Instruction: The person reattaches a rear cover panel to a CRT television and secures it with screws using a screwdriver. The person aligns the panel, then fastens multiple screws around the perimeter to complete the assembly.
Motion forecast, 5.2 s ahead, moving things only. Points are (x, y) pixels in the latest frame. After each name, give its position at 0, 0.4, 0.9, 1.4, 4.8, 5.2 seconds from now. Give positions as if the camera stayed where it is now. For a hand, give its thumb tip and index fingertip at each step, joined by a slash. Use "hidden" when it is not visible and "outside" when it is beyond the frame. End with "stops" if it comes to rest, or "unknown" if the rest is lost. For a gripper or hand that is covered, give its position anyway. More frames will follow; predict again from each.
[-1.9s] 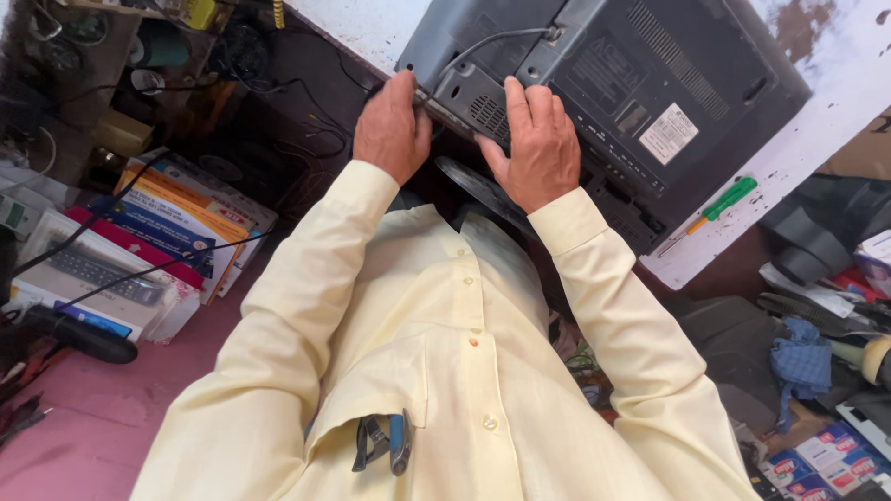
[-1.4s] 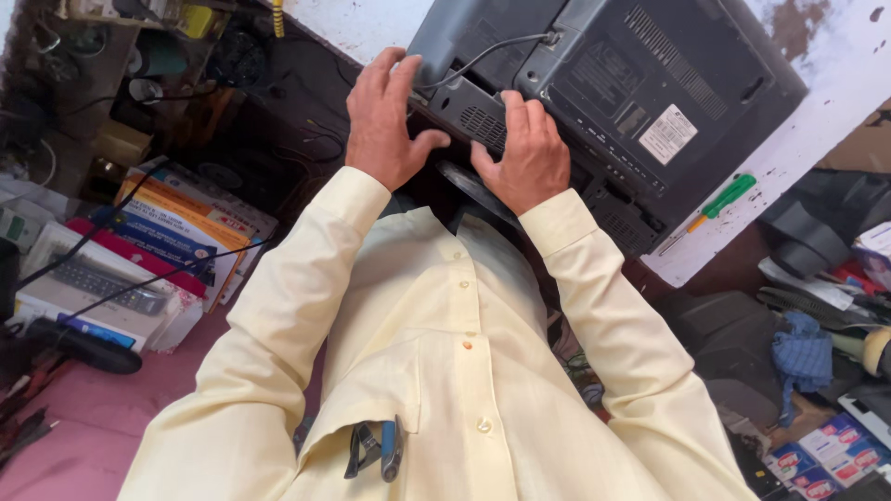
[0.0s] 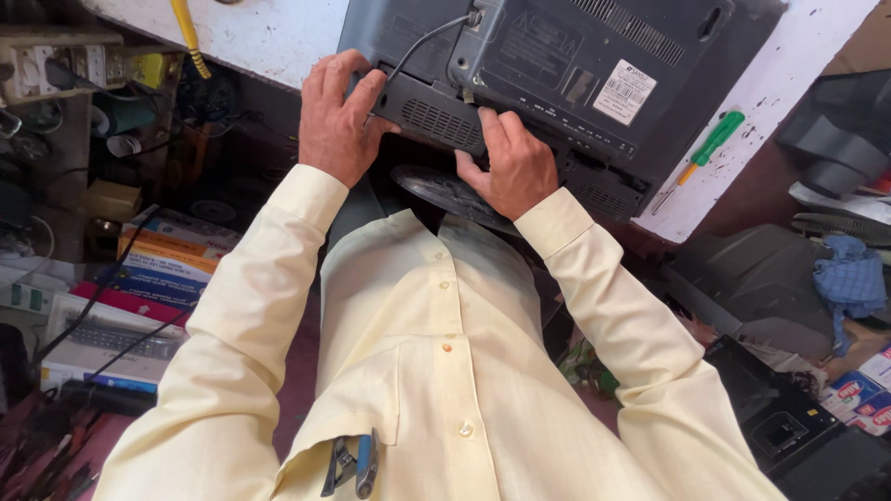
dark grey speaker grille cover panel: (434, 116) (432, 115) (426, 112) (447, 129) stops
left hand: (389, 124)/(383, 77) (386, 124)/(385, 82) (383, 124)/(367, 64) (412, 136)/(375, 48) (518, 86)/outside (477, 100)/outside
right hand: (460, 154)/(483, 105) (460, 153)/(478, 110) (466, 162)/(471, 121) (610, 143)/(616, 127) (605, 171)/(682, 108) (623, 165)/(699, 105)

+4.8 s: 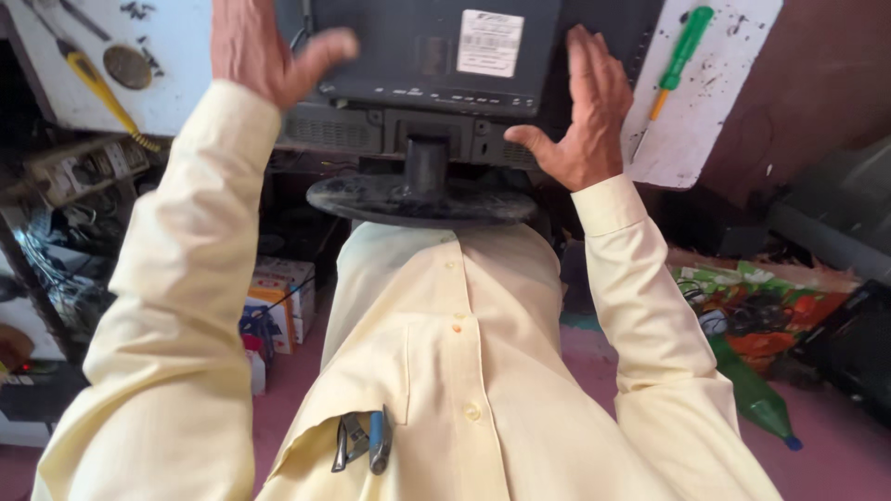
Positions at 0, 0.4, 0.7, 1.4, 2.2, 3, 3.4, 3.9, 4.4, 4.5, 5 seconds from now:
green-handled screwdriver: (670, 81) (670, 81) (670, 81) (670, 81) (670, 81) (725, 79) (601, 84) (537, 106) (312, 142) (307, 146) (302, 147)
left hand: (350, 87)/outside (352, 107)/(302, 0) (343, 112)/outside (350, 113)/outside (349, 84)/(281, 11) (139, 109)/(127, 98) (162, 117)/(157, 106) (181, 117)/(184, 97) (303, 137)/(306, 130) (305, 139)/(308, 133) (309, 141)/(308, 136)
right hand: (504, 138)/(578, 37) (511, 127)/(591, 27) (492, 116)/(565, 2) (476, 60)/outside (710, 103)/(713, 100) (728, 107)/(726, 100) (625, 85)/(619, 73) (557, 109)/(620, 51) (329, 143)/(380, 88) (321, 142)/(371, 90) (308, 141)/(358, 94)

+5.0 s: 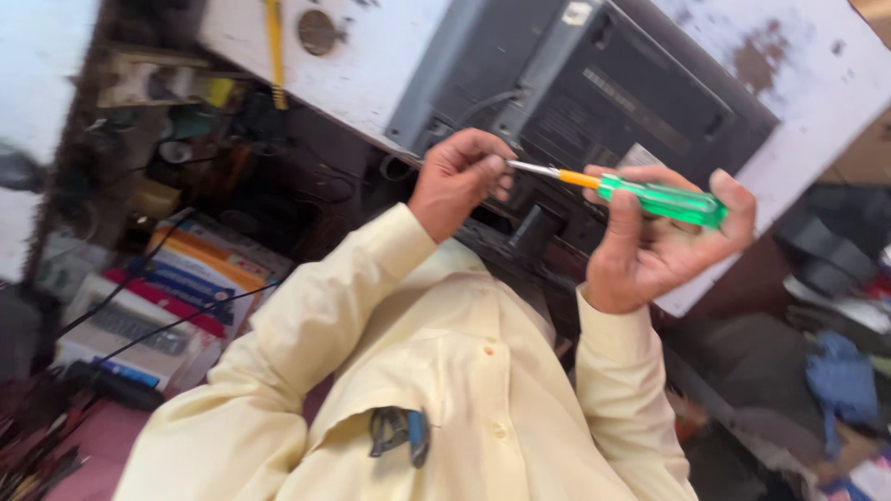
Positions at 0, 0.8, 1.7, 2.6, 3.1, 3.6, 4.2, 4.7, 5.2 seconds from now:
green-handled screwdriver: (615, 188) (633, 176) (708, 171) (710, 139) (747, 115) outside outside outside outside
small dark screw: hidden hidden (414, 55) (552, 116) (581, 99) outside outside outside outside
left hand: (501, 162)/(507, 159) (352, 70)/(354, 52) (405, 39)/(406, 37) (545, 111)/(557, 108) (570, 97)/(579, 53) (626, 35)/outside (628, 30)/outside stops
right hand: (618, 185)/(717, 182) (645, 169)/(744, 175) (711, 175)/(820, 184) (692, 146)/(813, 149) (728, 132)/(846, 138) (821, 17)/outside outside outside outside

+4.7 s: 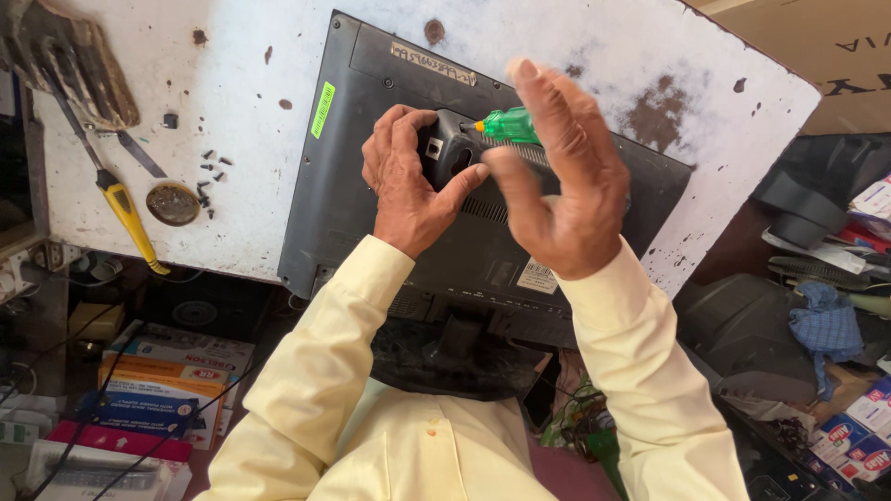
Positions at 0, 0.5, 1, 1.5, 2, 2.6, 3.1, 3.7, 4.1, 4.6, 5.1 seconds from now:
green-handled screwdriver: (501, 125) (500, 143) (497, 135) (574, 204) (494, 141) (487, 153) (505, 191) (526, 131) (513, 122) (533, 140) (538, 140)
left hand: (485, 174)/(430, 117) (484, 175)/(431, 119) (488, 173)/(435, 116) (479, 178)/(442, 128) (583, 277)/(615, 191) (590, 267)/(595, 176) (529, 293)/(538, 250) (265, 312)/(253, 298) (434, 256)/(393, 192) (431, 249)/(399, 188) (431, 245)/(398, 183)
right hand: (486, 153)/(528, 96) (504, 155)/(543, 131) (509, 141)/(549, 153) (527, 145)/(566, 171) (454, 149)/(479, 137) (451, 169)/(471, 153) (501, 158)/(547, 187) (542, 100)/(590, 133) (549, 137)/(558, 115) (529, 147)/(557, 134) (526, 153)/(566, 123)

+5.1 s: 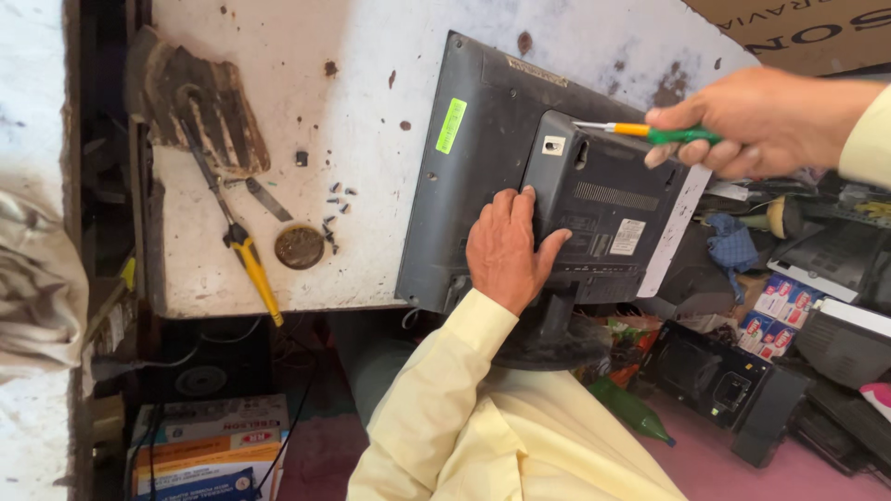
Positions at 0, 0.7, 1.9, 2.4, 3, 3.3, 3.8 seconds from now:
green-handled screwdriver: (656, 134) (654, 143) (653, 127) (643, 121) (731, 193) (723, 278) (717, 311)
left hand: (564, 236)/(528, 188) (561, 238)/(526, 191) (470, 246)/(454, 223) (345, 205)/(346, 198) (329, 203)/(333, 183) (449, 215)/(463, 197) (660, 253)/(662, 251)
right hand: (653, 145)/(674, 118) (648, 148)/(678, 126) (649, 115)/(667, 109) (635, 103)/(648, 132) (727, 207)/(728, 189) (722, 292)/(722, 268) (718, 320)/(721, 299)

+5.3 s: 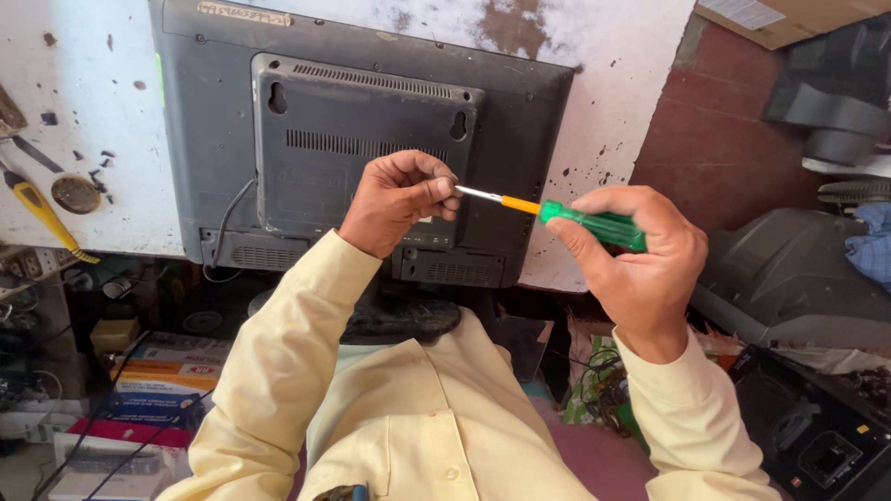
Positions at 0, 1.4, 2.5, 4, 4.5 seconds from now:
green-handled screwdriver: (550, 212) (511, 94) (533, 99) hidden hidden
small dark screw: (454, 188) (462, 95) (464, 115) hidden hidden
left hand: (445, 181)/(446, 181) (364, 185)/(358, 165) (123, 184)/(109, 177) (129, 229)/(133, 240) (149, 233)/(151, 240)
right hand: (555, 220)/(592, 205) (491, 104)/(533, 65) (571, 65)/(593, 74) unknown

